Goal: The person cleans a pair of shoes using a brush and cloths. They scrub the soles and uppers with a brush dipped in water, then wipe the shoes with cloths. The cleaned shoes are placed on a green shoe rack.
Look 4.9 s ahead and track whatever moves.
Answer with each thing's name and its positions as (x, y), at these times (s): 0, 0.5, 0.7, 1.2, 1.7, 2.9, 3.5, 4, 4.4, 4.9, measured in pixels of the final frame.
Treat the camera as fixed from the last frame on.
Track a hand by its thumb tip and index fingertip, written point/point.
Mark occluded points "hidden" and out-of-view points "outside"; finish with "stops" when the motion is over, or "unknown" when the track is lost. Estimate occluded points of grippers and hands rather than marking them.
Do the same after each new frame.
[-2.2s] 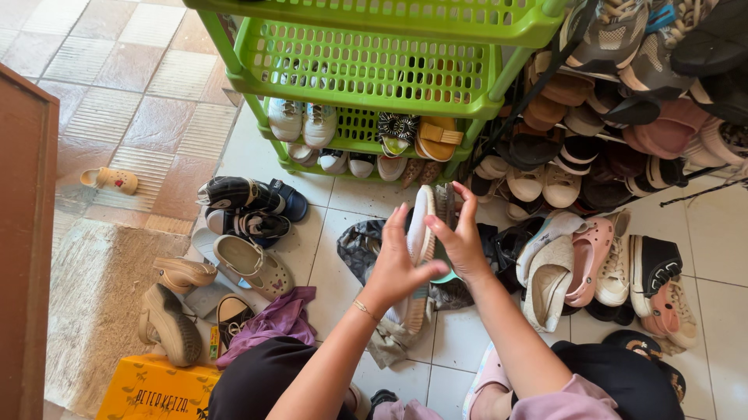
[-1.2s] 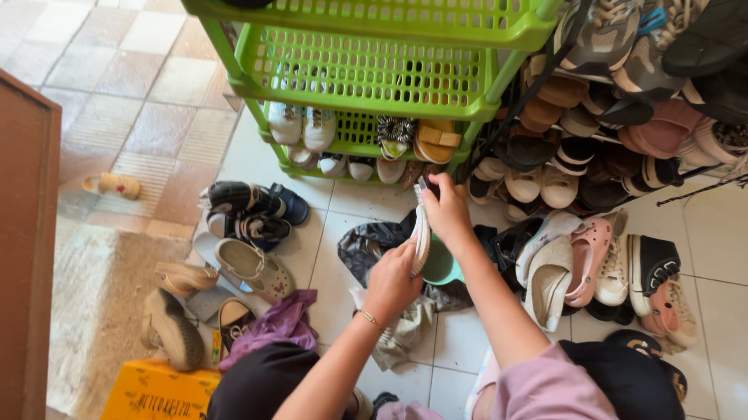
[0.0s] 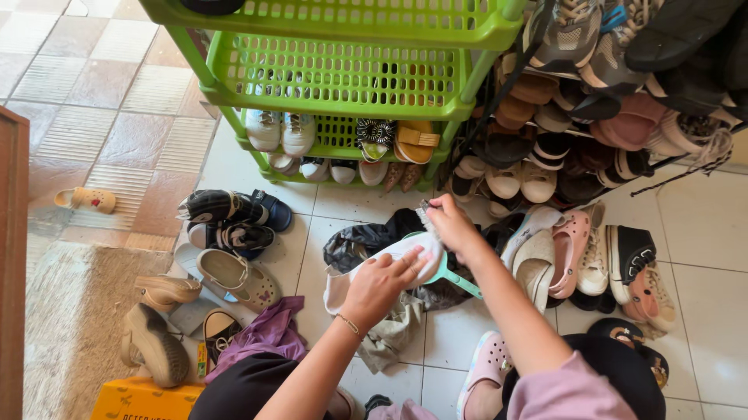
white knit sneaker with teal-striped sole: (383, 268) (392, 255) (395, 230) (366, 230) (380, 234) (387, 246) (390, 250) (389, 250) (374, 241) (385, 248)
small dark scrub brush: (428, 217) (447, 231) (446, 225) (415, 253) (405, 209) (414, 235) (420, 213) (418, 207) (403, 258) (412, 202)
left hand: (401, 280)/(429, 255) (400, 260)/(428, 244) (381, 248)/(350, 213) (369, 230)/(375, 226) (388, 247)/(380, 239) (387, 260)/(387, 251) (394, 269)/(396, 261) (395, 268)/(398, 260) (379, 256)/(382, 250) (387, 263)/(389, 256)
right hand: (431, 212)/(431, 207) (448, 248)/(443, 218) (436, 249)/(445, 205) (404, 263)/(418, 235) (398, 214)/(409, 199) (408, 248)/(417, 230) (416, 218)/(429, 204) (415, 212)/(428, 196) (398, 265)/(404, 243) (408, 208)/(417, 193)

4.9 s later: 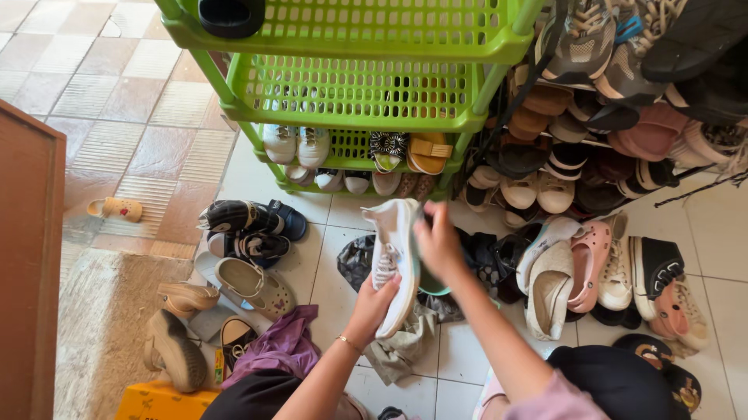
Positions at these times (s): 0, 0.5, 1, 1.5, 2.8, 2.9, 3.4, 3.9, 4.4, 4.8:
white knit sneaker with teal-striped sole: (395, 262) (417, 282) (413, 281) (383, 285) (372, 287) (365, 288) (360, 290) (365, 300) (354, 256) (338, 259)
small dark scrub brush: (422, 217) (454, 201) (450, 218) (429, 237) (419, 250) (420, 252) (420, 253) (412, 255) (440, 276) hidden
left hand: (398, 278)/(400, 270) (411, 294)/(412, 276) (419, 287)/(401, 249) (395, 235)/(399, 252) (403, 254)/(392, 260) (404, 260)/(395, 262) (393, 245)/(387, 256) (408, 268)/(400, 271) (365, 229)/(339, 230) (340, 228)/(323, 233)
right hand: (418, 223)/(428, 207) (453, 193)/(462, 184) (439, 236)/(457, 200) (427, 250)/(440, 223) (418, 241)/(412, 231) (416, 242)/(409, 237) (418, 266)/(423, 244) (412, 244)/(411, 236) (435, 284)/(448, 267) (396, 277)/(404, 257)

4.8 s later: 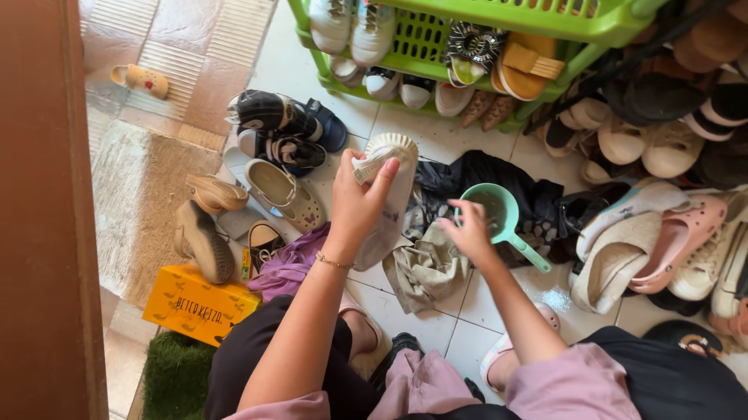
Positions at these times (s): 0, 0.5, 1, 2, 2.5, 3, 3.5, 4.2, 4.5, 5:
white knit sneaker with teal-striped sole: (383, 201) (376, 181) (357, 186) (343, 185) (368, 209) (389, 212) (400, 228) (415, 250) (432, 229) (413, 196)
beige cloth: (425, 268) (425, 268) (425, 268) (427, 266) (450, 314) (422, 274) (456, 237) (467, 258) (475, 209) (466, 220)
left hand: (392, 162)/(367, 164) (343, 159)/(305, 152) (368, 177)/(343, 173) (318, 157)/(334, 158) (334, 168)/(348, 168) (381, 193)/(401, 199) (378, 193)/(396, 200) (422, 220)/(424, 214) (454, 255)/(436, 256) (423, 216)/(418, 192)
right hand: (439, 221)/(452, 199) (393, 191)/(384, 168) (388, 176)/(371, 161) (434, 291)/(438, 284) (488, 265)/(470, 273) (416, 235)/(427, 211) (477, 193)/(477, 193) (441, 194)/(473, 155) (467, 134)/(461, 132) (471, 196)/(480, 181)

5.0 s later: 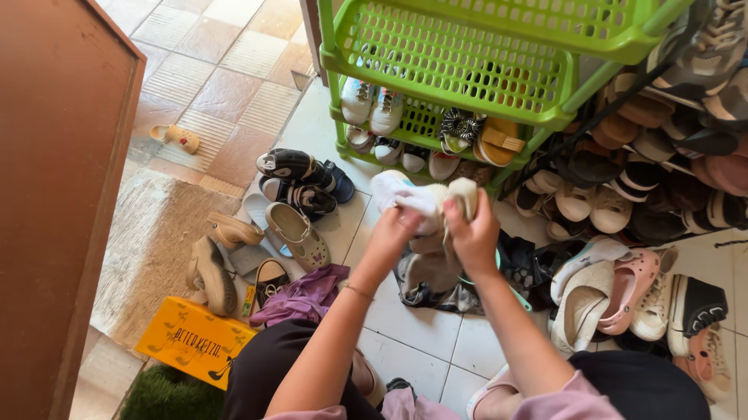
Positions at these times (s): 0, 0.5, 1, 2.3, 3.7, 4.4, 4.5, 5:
white knit sneaker with teal-striped sole: (409, 204) (409, 205) (422, 216) (322, 190) (369, 207) (401, 236) (403, 241) (414, 241)
beige cloth: (444, 233) (447, 235) (464, 226) (437, 327) stops
purple cloth: (300, 296) (300, 296) (300, 296) (290, 297) (421, 251) (426, 275) (422, 278) (439, 275)
left hand: (415, 215)/(412, 205) (417, 220)/(413, 222) (401, 217)/(408, 224) (316, 183)/(321, 187) (372, 228)/(381, 217) (397, 238)/(405, 228) (399, 240)/(408, 229) (413, 242)/(422, 232)
right hand: (448, 202)/(454, 197) (445, 221)/(450, 209) (458, 185)/(468, 181) (321, 308)/(317, 301) (415, 224)/(417, 208) (412, 215)/(417, 206) (412, 218)/(416, 209) (432, 229)/(434, 217)

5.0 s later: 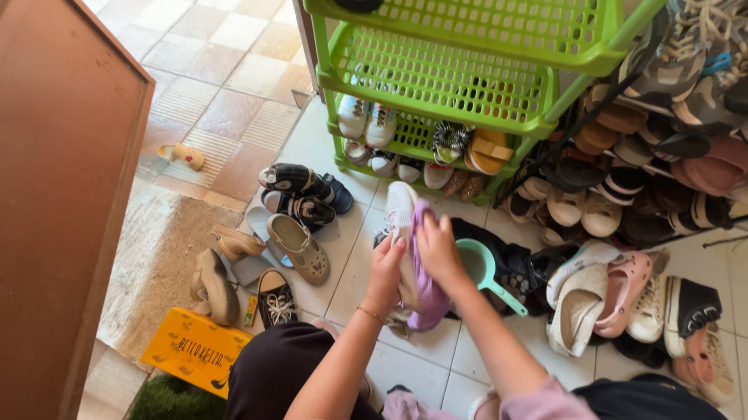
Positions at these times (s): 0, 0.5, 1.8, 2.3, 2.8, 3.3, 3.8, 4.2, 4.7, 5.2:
white knit sneaker with teal-striped sole: (402, 239) (391, 235) (439, 249) (405, 196) (385, 193) (365, 191) (353, 191) (405, 231) (374, 203) (393, 211)
purple cloth: (428, 271) (412, 237) (472, 245) (452, 248) (415, 268) (425, 238) (425, 269) (443, 194) (399, 288) (406, 286)
left hand: (401, 240)/(410, 231) (386, 234)/(397, 233) (425, 292)/(426, 286) (388, 218)/(357, 198) (388, 219)/(393, 211) (373, 214)/(381, 203) (358, 209)/(363, 201) (397, 245)/(403, 238) (367, 216)/(371, 210) (388, 223)/(374, 209)
right hand: (420, 228)/(422, 216) (408, 243)/(413, 240) (451, 187)/(451, 195) (464, 215)/(466, 206) (423, 219)/(426, 209) (398, 235)/(395, 209) (435, 220)/(427, 208) (439, 159)/(440, 165) (406, 265)/(412, 254) (409, 259)/(404, 259)

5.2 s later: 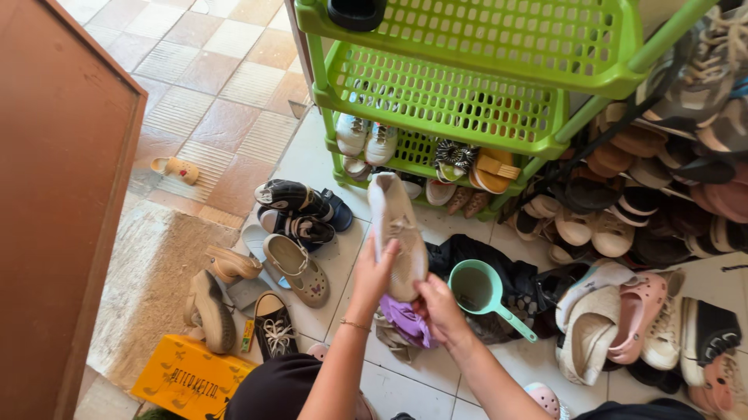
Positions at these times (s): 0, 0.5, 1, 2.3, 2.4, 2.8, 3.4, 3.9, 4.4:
white knit sneaker with teal-striped sole: (399, 236) (411, 175) (409, 162) (397, 148) stops
white knit sneaker with teal-striped sole: (590, 283) (590, 283) (590, 283) (590, 283) (590, 283) (590, 283) (583, 272) (594, 264) (587, 280)
left hand: (393, 245)/(379, 230) (388, 250)/(379, 234) (398, 263)/(391, 246) (426, 264)/(408, 235) (438, 273)/(409, 225) (429, 290)/(409, 238) (423, 292)/(412, 245) (417, 290)/(406, 245) (423, 301)/(421, 258)
right hand: (415, 281)/(409, 281) (418, 210)/(420, 212) (412, 175)/(413, 177) (440, 253)/(450, 254) (463, 255)/(472, 256) (576, 295)/(583, 288) (543, 308)/(533, 312) (558, 295)/(552, 295) (581, 306)/(579, 303)

